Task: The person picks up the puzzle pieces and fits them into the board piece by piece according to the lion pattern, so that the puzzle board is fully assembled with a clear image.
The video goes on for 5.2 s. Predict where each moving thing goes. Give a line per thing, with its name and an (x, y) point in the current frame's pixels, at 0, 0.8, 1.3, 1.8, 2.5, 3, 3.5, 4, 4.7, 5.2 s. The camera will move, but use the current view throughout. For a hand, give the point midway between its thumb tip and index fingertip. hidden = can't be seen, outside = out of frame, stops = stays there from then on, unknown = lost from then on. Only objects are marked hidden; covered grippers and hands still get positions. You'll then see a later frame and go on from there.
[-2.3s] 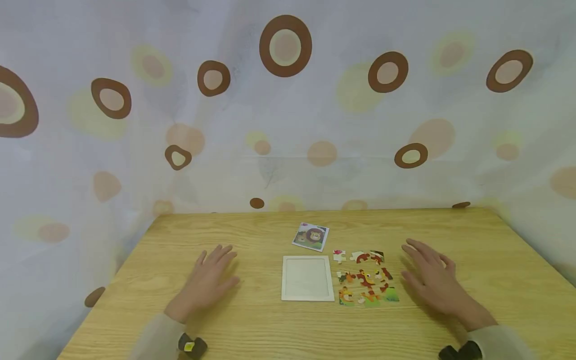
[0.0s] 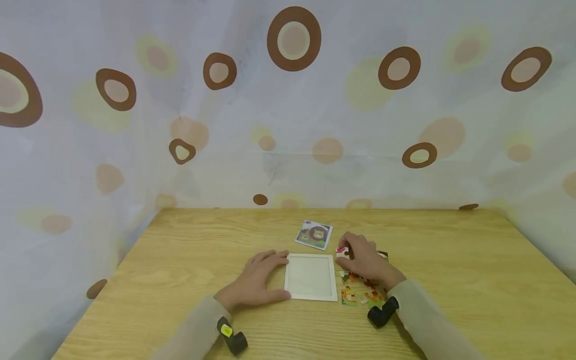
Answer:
white puzzle piece with pink logo: (343, 253) (316, 258) (305, 261) (305, 264) (294, 261) stops
right hand: (342, 251) (317, 256) (309, 257) (313, 261) (301, 259) (302, 258) (316, 255) (354, 247) (366, 256) (369, 255)

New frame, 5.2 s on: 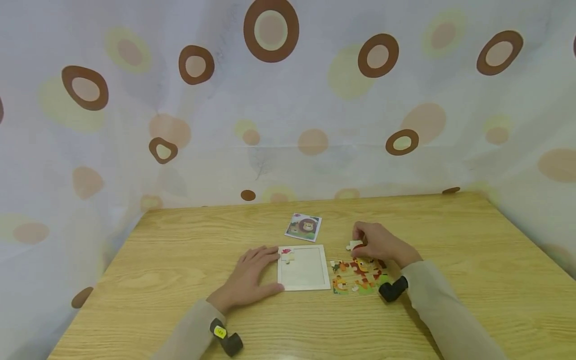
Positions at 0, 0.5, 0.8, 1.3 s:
white puzzle piece with top of lion mane: (355, 246) (349, 241) (339, 239) (314, 250)
right hand: (357, 244) (347, 240) (341, 235) (320, 243)

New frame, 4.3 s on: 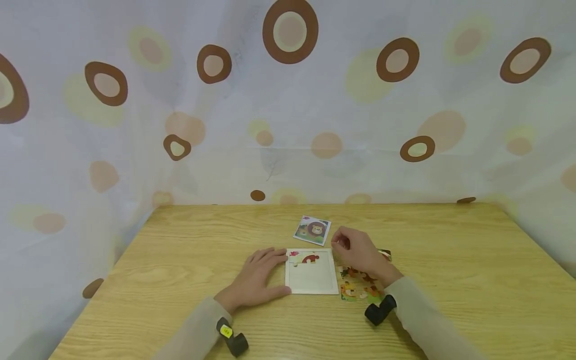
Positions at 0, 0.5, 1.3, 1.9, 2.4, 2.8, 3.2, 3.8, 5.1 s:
puzzle piece with dark corner and mane: (385, 254) (385, 254) (385, 253) (382, 249) (368, 250) (349, 251) (333, 251) (324, 256) (321, 257)
right hand: (337, 242) (380, 242) (383, 251) (381, 246) (369, 246) (351, 247) (339, 246) (327, 252) (334, 243)

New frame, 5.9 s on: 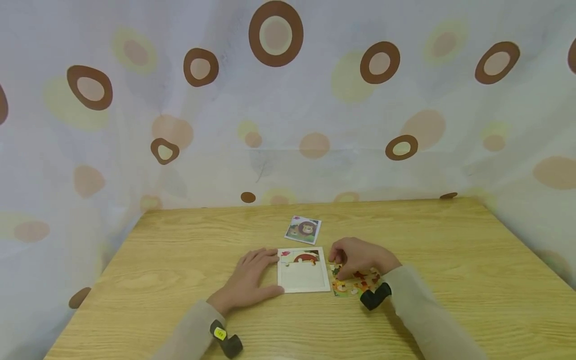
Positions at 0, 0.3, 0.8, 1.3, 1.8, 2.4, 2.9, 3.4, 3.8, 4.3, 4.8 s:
puzzle piece with green leaves and orange patch: (337, 268) (337, 267) (336, 259) (320, 255) (299, 268) (288, 268) stops
right hand: (340, 267) (339, 266) (337, 258) (321, 248) (299, 260) (289, 261) (289, 261) (294, 257) (316, 255) (353, 255) (363, 264)

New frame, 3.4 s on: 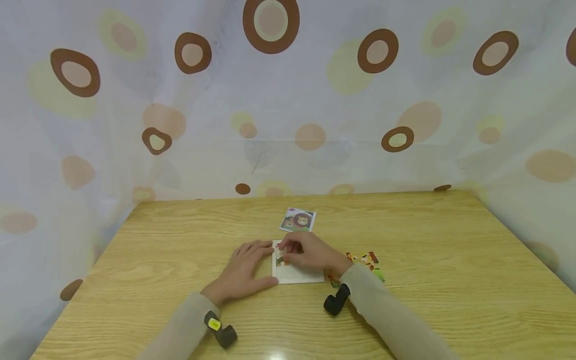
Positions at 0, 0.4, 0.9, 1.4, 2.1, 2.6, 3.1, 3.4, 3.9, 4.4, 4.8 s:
puzzle piece with lion face and curved mane: hidden hidden (354, 264) (352, 262) (346, 252) (337, 244) (315, 250) (304, 256) (297, 257) stops
right hand: (289, 250) (312, 248) (348, 248) (358, 256) (354, 249) (344, 240) (323, 243) (313, 249) (307, 250) (301, 253) (298, 254)

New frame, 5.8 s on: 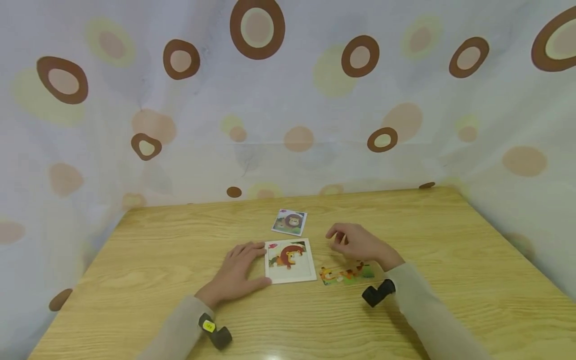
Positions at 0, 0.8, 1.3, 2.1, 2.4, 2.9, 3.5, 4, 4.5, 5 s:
puzzle piece with lion eye and mane edge: (360, 256) (360, 256) (358, 254) (329, 253) (319, 252) (304, 255) stops
right hand: (334, 240) (352, 252) (358, 252) (333, 246) (324, 248) (311, 251) (305, 252) (305, 253) (315, 258) (333, 275)

